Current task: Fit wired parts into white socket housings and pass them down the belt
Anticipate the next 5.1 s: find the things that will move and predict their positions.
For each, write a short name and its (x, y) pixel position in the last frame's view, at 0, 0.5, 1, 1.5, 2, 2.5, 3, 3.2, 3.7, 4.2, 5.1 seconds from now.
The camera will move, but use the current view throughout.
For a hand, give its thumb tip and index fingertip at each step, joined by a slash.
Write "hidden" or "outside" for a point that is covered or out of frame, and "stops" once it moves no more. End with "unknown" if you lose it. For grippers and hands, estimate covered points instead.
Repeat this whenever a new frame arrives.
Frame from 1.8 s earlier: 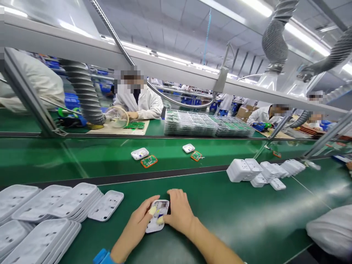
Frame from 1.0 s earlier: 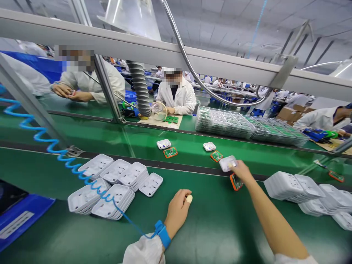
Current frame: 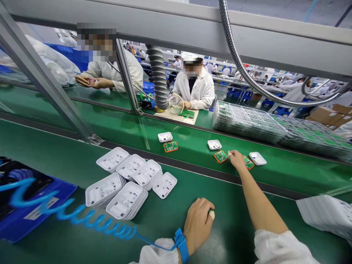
small white plastic strip: hidden (210, 150) (218, 162) stops
right hand: (230, 153)/(229, 154) (213, 152)/(214, 152) (222, 157)/(220, 156) (221, 177)/(219, 173) (212, 194)/(207, 192) (213, 194)/(208, 192) (213, 194)/(208, 191) (213, 194)/(207, 192) (212, 194)/(207, 192) (213, 194)/(208, 192) (227, 184)/(222, 180)

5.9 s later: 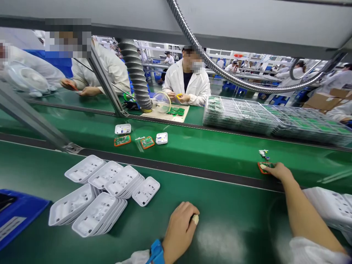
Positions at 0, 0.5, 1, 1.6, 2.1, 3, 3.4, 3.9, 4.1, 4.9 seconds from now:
orange-rimmed green circuit board with wired part: (266, 168) (209, 234) outside outside stops
white socket housing: (146, 191) (146, 191) (146, 191) (146, 191) (146, 191) (146, 191) (146, 191) (146, 191) (146, 191) (167, 208)
left hand: (195, 217)/(198, 220) (193, 218)/(199, 216) (192, 217)/(197, 213) (196, 248)/(200, 242) (200, 233)/(202, 233) (190, 228)/(190, 229) (190, 228)/(189, 231) (187, 227)/(190, 232) (188, 225)/(190, 228) (161, 202)/(161, 197)
right hand: (261, 165)/(272, 167) (218, 211)/(217, 199) (213, 204)/(208, 203) (212, 202)/(207, 201) (209, 211)/(208, 213) (203, 225)/(197, 226) (201, 226)/(198, 228) (199, 228)/(196, 233) (196, 225)/(193, 228) (204, 217)/(200, 211)

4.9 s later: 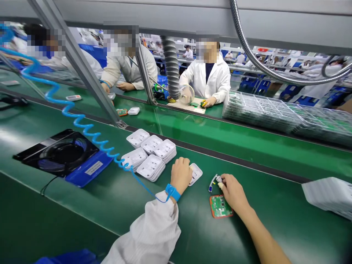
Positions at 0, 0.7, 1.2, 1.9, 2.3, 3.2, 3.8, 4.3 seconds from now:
orange-rimmed green circuit board with wired part: (221, 206) (221, 206) (221, 206) (221, 206) (221, 206) (221, 206) (238, 176) (246, 161)
white socket housing: (194, 174) (212, 189) (214, 189) (213, 187) (213, 188) (210, 185) (212, 188) (241, 144)
left hand: (190, 167)/(190, 164) (211, 189)/(216, 176) (211, 182)/(214, 179) (210, 178)/(213, 176) (209, 178)/(213, 175) (205, 177)/(210, 171) (209, 178)/(216, 177) (206, 172)/(207, 168)
right hand: (222, 184)/(220, 180) (222, 184)/(216, 181) (218, 184)/(217, 177) (216, 186)/(214, 188) (216, 187)/(213, 188) (214, 188)/(214, 187) (216, 192)/(213, 184) (241, 152)/(244, 148)

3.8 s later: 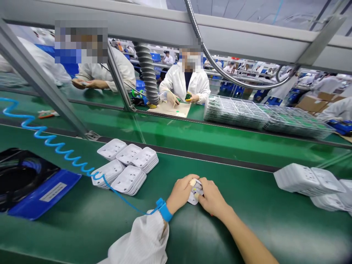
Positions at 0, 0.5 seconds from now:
orange-rimmed green circuit board with wired part: (216, 177) (222, 161)
white socket housing: (195, 191) (220, 144)
left hand: (192, 182)/(199, 179) (189, 176)/(191, 172)
right hand: (200, 194)/(197, 187) (221, 151)/(224, 147)

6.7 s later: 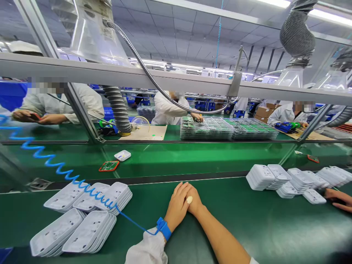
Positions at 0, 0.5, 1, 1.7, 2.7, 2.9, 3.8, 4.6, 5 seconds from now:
stack of white socket housings: (57, 232) (57, 232) (57, 232) (57, 232) (57, 232) (57, 232) (67, 237) (63, 232) (63, 232)
left hand: (190, 197)/(192, 186) (189, 197)/(192, 187) (189, 198)/(192, 187) (182, 195)/(184, 188) (166, 220)/(165, 206) (87, 241)/(78, 226) (30, 252)/(48, 240) (187, 202)/(187, 194) (184, 201)/(187, 195)

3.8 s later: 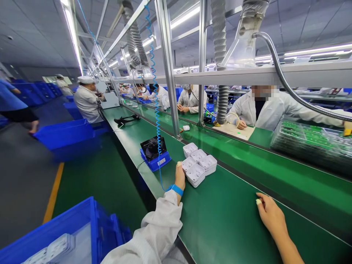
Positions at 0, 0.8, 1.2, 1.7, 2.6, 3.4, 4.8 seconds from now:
left hand: (179, 162)/(183, 162) (267, 211)/(269, 203) (263, 206)/(268, 204) (264, 209)/(269, 205) stops

